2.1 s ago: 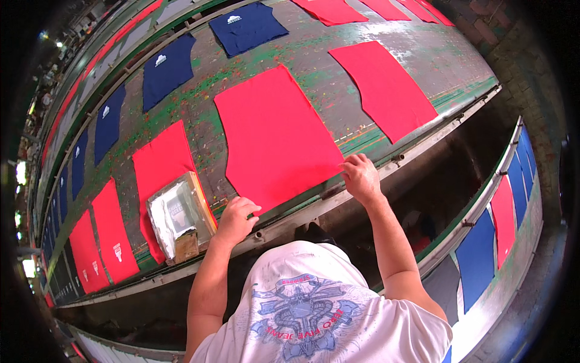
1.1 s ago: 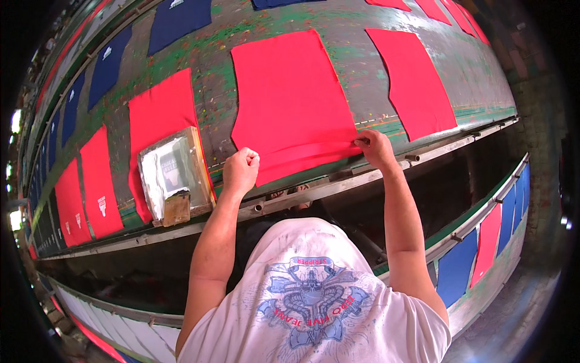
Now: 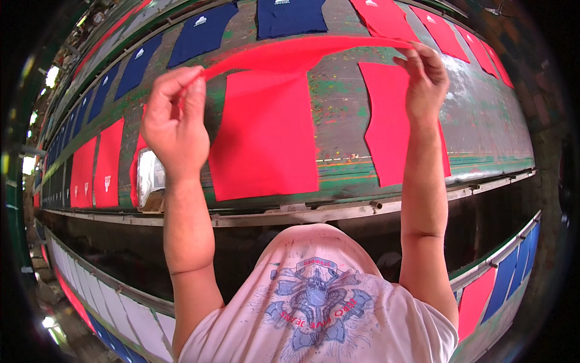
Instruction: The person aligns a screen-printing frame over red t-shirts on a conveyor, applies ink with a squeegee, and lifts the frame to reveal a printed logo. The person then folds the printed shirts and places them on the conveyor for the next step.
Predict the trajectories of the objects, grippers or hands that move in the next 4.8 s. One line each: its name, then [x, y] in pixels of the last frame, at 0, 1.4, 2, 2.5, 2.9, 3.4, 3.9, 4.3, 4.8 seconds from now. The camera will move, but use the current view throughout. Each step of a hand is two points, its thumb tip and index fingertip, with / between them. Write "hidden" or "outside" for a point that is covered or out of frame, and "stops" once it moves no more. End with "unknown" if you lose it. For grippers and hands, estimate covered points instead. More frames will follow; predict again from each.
red fabric panel: [295, 52] [359, 165] [359, 165] [359, 165] [359, 165] hidden hidden hidden hidden
red fabric panel: [266, 141] [255, 125] [271, 90] [373, 69] [372, 101] [352, 125] [353, 125] [358, 125] [354, 123]
left hand: [203, 84]/[201, 76] [262, 180]/[255, 161] [134, 103]/[122, 89] [241, 26]/[247, 11] [287, 133]/[290, 110] [312, 179]/[307, 163] [311, 187]/[306, 165] [332, 193]/[335, 187] [336, 193]/[336, 187]
right hand: [408, 54]/[406, 49] [276, 147]/[273, 153] [426, 66]/[415, 64] [441, 49]/[434, 50] [428, 119]/[430, 131] [401, 170]/[400, 163] [404, 174]/[406, 169] [404, 173]/[410, 173] [399, 164]/[402, 167]

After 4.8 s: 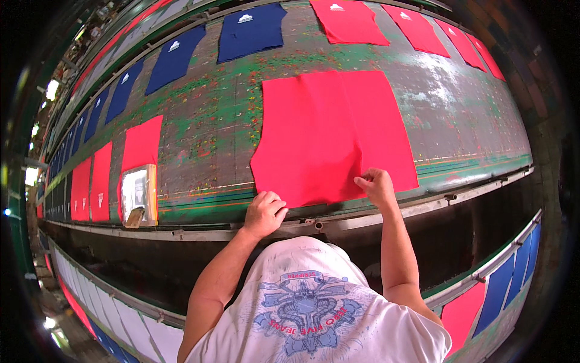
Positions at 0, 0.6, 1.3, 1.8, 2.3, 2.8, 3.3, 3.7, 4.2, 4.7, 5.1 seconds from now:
red fabric panel: [306, 138] [238, 129] [184, 75] [208, 137] [222, 155] [220, 159] [221, 159] [219, 156] [221, 152] stops
red fabric panel: [382, 129] [382, 129] [382, 129] [382, 129] [382, 129] [382, 129] [382, 129] [382, 129] [361, 136] stops
left hand: [286, 210]/[285, 205] [179, 166]/[172, 158] [105, 112]/[101, 94] [170, 170]/[171, 166] [191, 202]/[190, 191] [185, 204]/[183, 193] [188, 209]/[185, 196] [235, 198]/[235, 177] [254, 193]/[250, 171] [326, 206]/[331, 200] [335, 205]/[333, 197]
right hand: [355, 178]/[360, 181] [346, 88]/[346, 89] [215, 21]/[217, 26] [258, 154]/[263, 160] [278, 185]/[276, 180] [276, 197]/[274, 189] [275, 199]/[273, 190] [269, 200]/[269, 194] [363, 193]/[365, 190] [411, 181]/[415, 182] [415, 180]/[419, 184]

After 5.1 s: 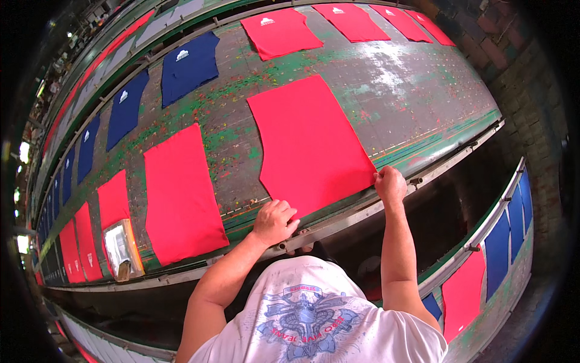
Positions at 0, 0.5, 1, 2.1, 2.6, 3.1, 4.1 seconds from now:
red fabric panel: [311, 145] [302, 131] [364, 48] [389, 114] stops
red fabric panel: hidden [332, 182] [332, 182] [316, 137] [306, 124] [433, 109] [397, 107]
left hand: [297, 221]/[293, 214] [281, 197]/[280, 196] [335, 76]/[338, 66] [358, 184]/[358, 181] [285, 184]/[282, 174] [298, 122]/[299, 101] [365, 151]/[358, 142]
right hand: [376, 174]/[381, 177] [367, 123]/[369, 127] [425, 25]/[421, 26] [390, 165]/[388, 166] [347, 136]/[346, 142] [479, 100]/[479, 99] [429, 119]/[428, 123]

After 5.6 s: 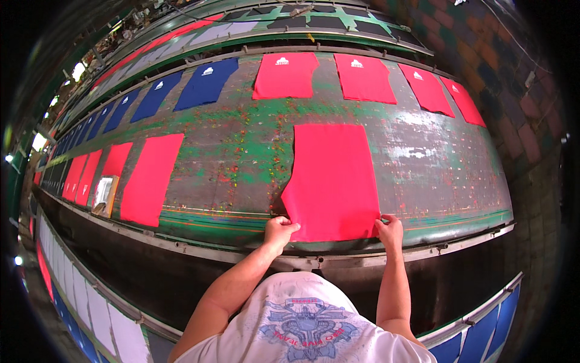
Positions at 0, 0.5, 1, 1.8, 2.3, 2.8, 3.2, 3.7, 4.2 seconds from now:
red fabric panel: [333, 183] [325, 177] [236, 197] [230, 155] [231, 127] [210, 147] [217, 172] [214, 181] [219, 183]
left hand: [298, 224]/[295, 224] [276, 197]/[277, 189] [160, 167]/[164, 163] [188, 164]/[194, 162] [185, 119]/[186, 117] [163, 155]/[163, 152] [181, 199]/[178, 187] [185, 218]/[184, 205] [185, 223]/[184, 210]
right hand: [374, 219]/[381, 219] [386, 189]/[384, 190] [336, 155]/[331, 154] [282, 167]/[280, 170] [273, 119]/[269, 112] [247, 159]/[246, 146] [257, 209]/[257, 198] [262, 226]/[264, 211] [262, 230]/[262, 215]

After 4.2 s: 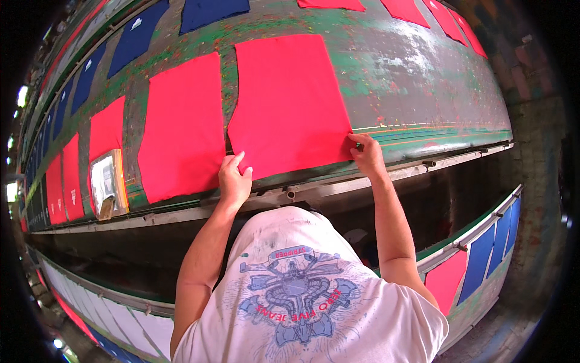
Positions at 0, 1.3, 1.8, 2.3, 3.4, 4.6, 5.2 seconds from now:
red fabric panel: [290, 106] [259, 114] stops
wooden screen-printing frame: [108, 184] [108, 184] [108, 184] [120, 174] [115, 160] [168, 172] [168, 171]
wooden squeegee: [107, 208] [107, 208] [107, 208] [107, 208] [107, 208] [107, 208] [171, 197]
left hand: [250, 170]/[243, 154] [290, 107]/[277, 75] [105, 165]/[103, 164] [116, 181]/[113, 177] [103, 181]/[99, 175] [153, 186]/[148, 175] [150, 185]/[148, 172]
right hand: [353, 150]/[349, 134] [383, 141]/[384, 128] [198, 134]/[192, 123] [123, 129]/[128, 122] [136, 125]/[143, 123] [198, 203]/[202, 194] [183, 209]/[173, 198]

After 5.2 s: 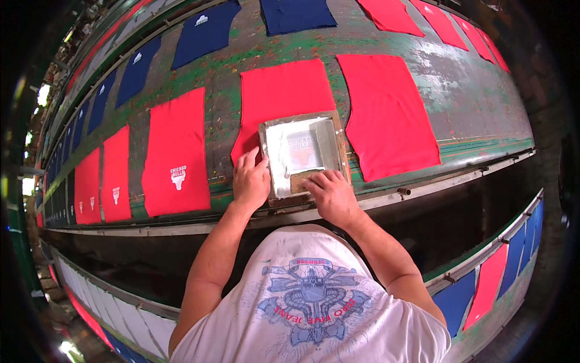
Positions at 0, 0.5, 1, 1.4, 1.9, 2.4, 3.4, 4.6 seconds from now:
wooden screen-printing frame: [304, 154] [309, 156] [310, 154] [311, 154] [314, 152] [315, 151] [324, 150] [412, 132]
wooden squeegee: [306, 182] [307, 189] [304, 142] [310, 149] [310, 132] [314, 178] [342, 199] [342, 199]
left hand: [266, 172]/[265, 156] [276, 168]/[275, 161] [279, 167]/[278, 162] [277, 167]/[276, 163] [276, 164]/[275, 157] [280, 164]/[274, 151] [292, 169]/[284, 157] [378, 146]/[376, 138]
right hand: [318, 197]/[307, 184] [332, 199]/[316, 185] [326, 149]/[312, 139] [324, 159]/[308, 147] [328, 140]/[309, 135] [325, 190]/[312, 177] [296, 97]/[313, 104] [451, 161]/[441, 149]

